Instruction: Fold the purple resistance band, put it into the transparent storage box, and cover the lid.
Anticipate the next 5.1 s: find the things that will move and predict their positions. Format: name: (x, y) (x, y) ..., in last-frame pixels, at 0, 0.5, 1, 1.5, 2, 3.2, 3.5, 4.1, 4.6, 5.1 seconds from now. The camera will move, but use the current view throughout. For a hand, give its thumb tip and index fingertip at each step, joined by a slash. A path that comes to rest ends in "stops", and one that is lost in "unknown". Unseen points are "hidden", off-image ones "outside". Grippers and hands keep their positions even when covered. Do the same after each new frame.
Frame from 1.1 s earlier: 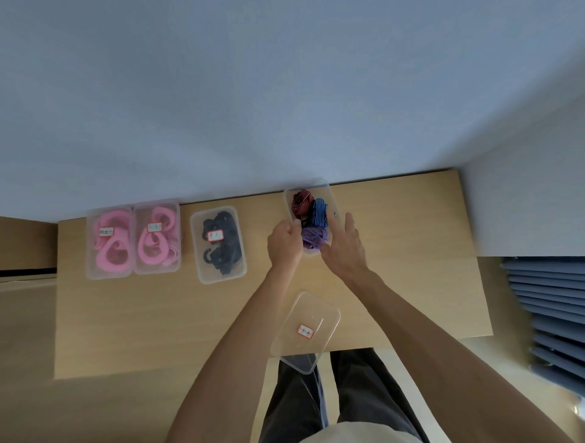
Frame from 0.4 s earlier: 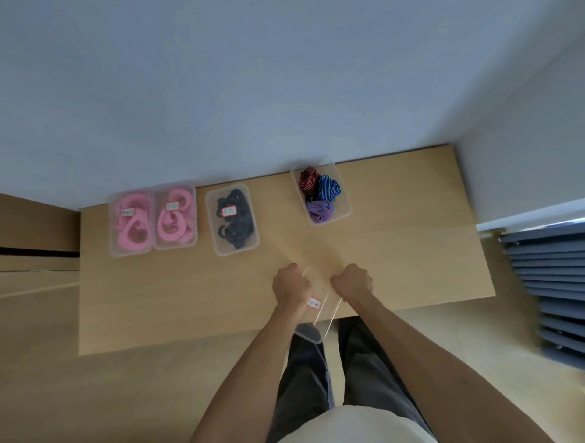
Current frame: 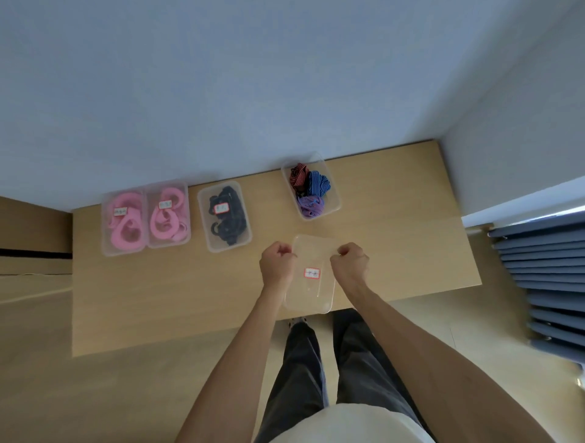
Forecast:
clear lid with red-bordered label: (312, 274) (319, 195) (310, 182) (306, 189) (306, 191) (305, 198) (306, 203) (303, 203) (304, 207) (308, 208)
clear storage box of colored resistance bands: (311, 189) (311, 189) (311, 189) (307, 196) (306, 198) (306, 203) (307, 206) (304, 207) (306, 211) (309, 212)
left hand: (291, 262)/(295, 256) (291, 196)/(293, 190) (282, 187)/(286, 180) (282, 187)/(284, 191) (281, 190)/(277, 177) (293, 238)/(295, 240) (293, 245)/(296, 243) (288, 241)/(291, 241) (291, 245)/(291, 244) (294, 248)/(295, 245)
right hand: (339, 260)/(337, 252) (343, 187)/(332, 176) (332, 175)/(327, 163) (328, 179)/(324, 178) (326, 182)/(317, 160) (336, 226)/(333, 231) (337, 232)/(333, 230) (334, 224)/(335, 223) (335, 233)/(334, 228) (336, 236)/(331, 231)

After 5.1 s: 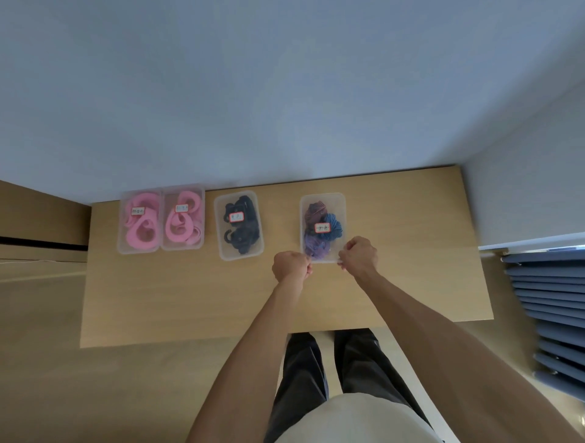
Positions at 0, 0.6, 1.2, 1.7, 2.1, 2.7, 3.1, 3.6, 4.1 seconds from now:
clear lid with red-bordered label: (324, 227) (322, 227) (322, 225) (322, 226) (323, 228) (318, 233) (318, 239) (309, 236) (279, 221)
clear storage box of colored resistance bands: (324, 229) (322, 228) (322, 226) (322, 226) (323, 228) (318, 234) (318, 240) (308, 237) (279, 223)
clear lidded box of black items: (239, 225) (239, 225) (239, 225) (239, 225) (239, 225) (239, 225) (239, 225) (239, 225) (227, 211)
left hand: (306, 264)/(307, 262) (297, 231)/(300, 232) (299, 202)/(299, 205) (304, 197)/(302, 206) (304, 200)/(297, 208) (292, 217)/(295, 218) (291, 218)/(294, 227) (253, 232)/(247, 215) (232, 222)/(231, 206)
right hand: (349, 256)/(345, 251) (346, 225)/(344, 223) (346, 204)/(343, 201) (345, 202)/(339, 201) (332, 194)/(335, 199) (337, 206)/(334, 205) (336, 215)/(338, 216) (301, 241)/(300, 223) (265, 224)/(270, 208)

